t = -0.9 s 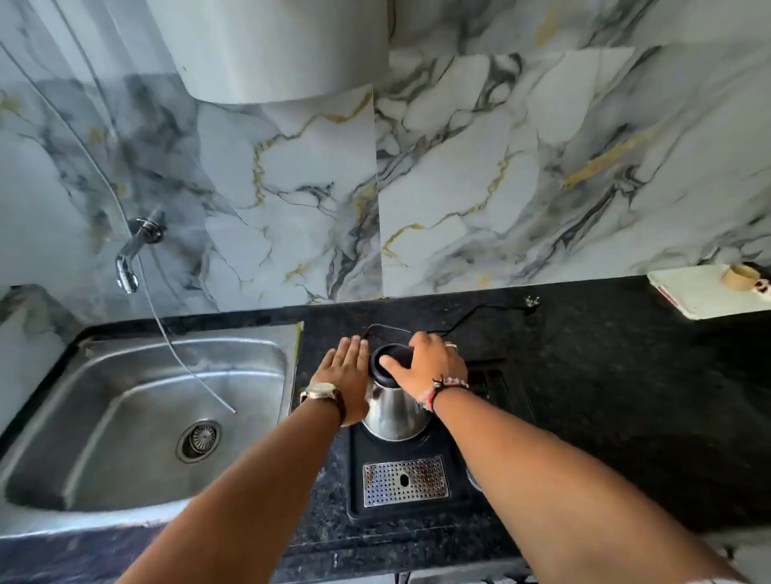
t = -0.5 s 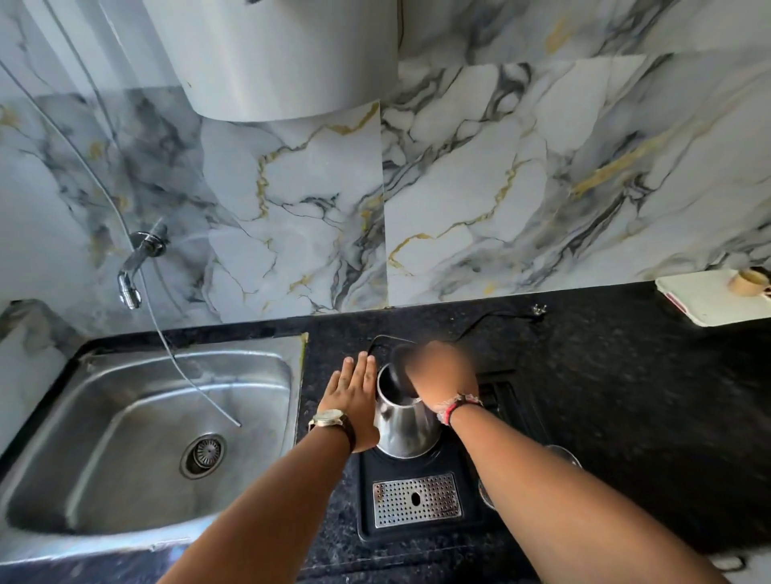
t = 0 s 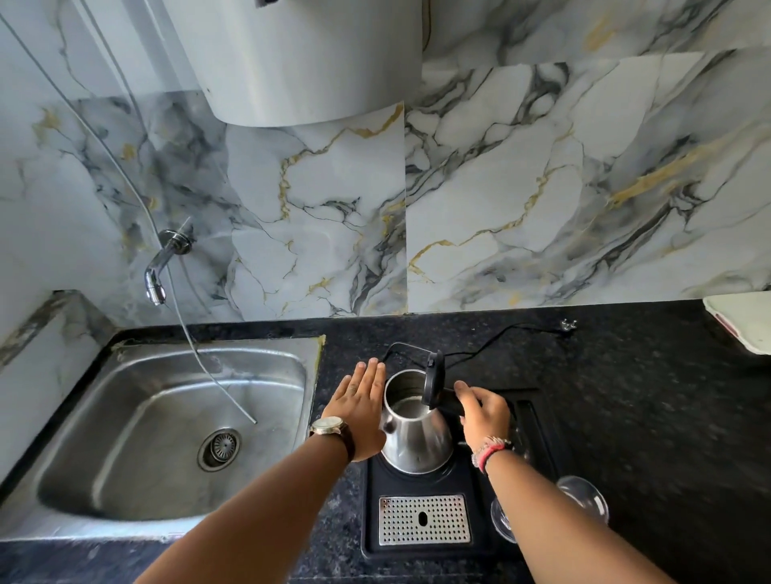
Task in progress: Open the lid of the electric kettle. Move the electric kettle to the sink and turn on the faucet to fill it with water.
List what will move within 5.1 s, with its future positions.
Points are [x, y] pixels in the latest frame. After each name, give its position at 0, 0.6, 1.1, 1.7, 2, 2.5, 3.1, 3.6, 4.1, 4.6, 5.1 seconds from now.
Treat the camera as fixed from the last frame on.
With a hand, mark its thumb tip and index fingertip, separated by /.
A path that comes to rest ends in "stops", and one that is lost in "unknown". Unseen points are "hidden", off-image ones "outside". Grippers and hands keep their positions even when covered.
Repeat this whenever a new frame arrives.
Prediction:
steel electric kettle with black hinged lid: [417, 427] [325, 390] [218, 387] [176, 353] [167, 356] [174, 362] [178, 363] [177, 362] [177, 361] [178, 359] [265, 382]
left hand: [388, 417]/[379, 365] [299, 387]/[277, 331] [147, 312]/[139, 312] [161, 290]/[156, 295] [140, 309]/[154, 310] [150, 350]/[153, 320] [138, 307]/[152, 295] [151, 290]/[156, 286] [166, 289]/[138, 276] [146, 343]/[151, 313] [244, 371]/[244, 325]
right hand: [457, 381]/[464, 417] [359, 336]/[374, 372] [252, 342]/[261, 371] [205, 319]/[210, 343] [200, 317]/[205, 340] [201, 322]/[214, 345] [203, 323]/[218, 345] [205, 324]/[217, 350] [205, 324]/[217, 350] [208, 322]/[217, 348] [308, 343]/[308, 375]

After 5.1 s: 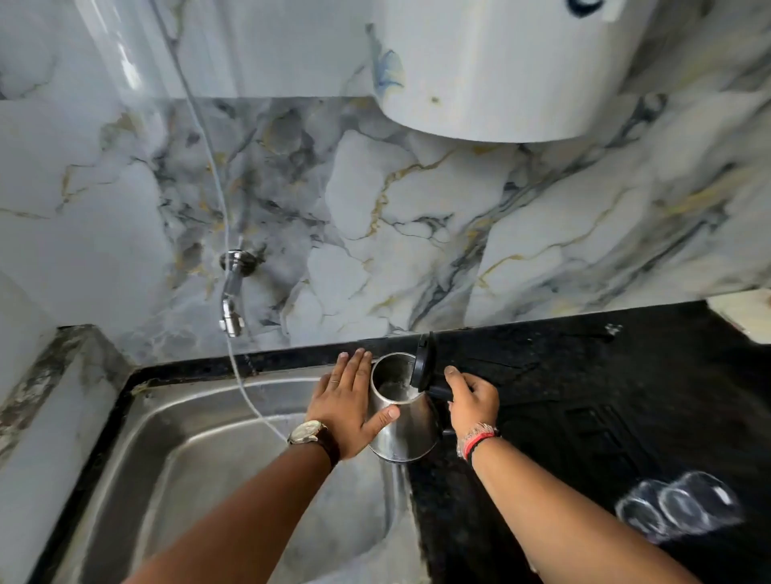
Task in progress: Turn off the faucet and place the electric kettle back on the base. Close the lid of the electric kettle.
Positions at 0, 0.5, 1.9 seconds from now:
steel electric kettle with black hinged lid: [405, 414] [561, 440] [573, 456]
left hand: [396, 405]/[365, 353] [562, 435]/[506, 380] [548, 451]/[550, 382]
right hand: [447, 368]/[453, 402] [591, 391]/[608, 426] [589, 438]/[570, 384]

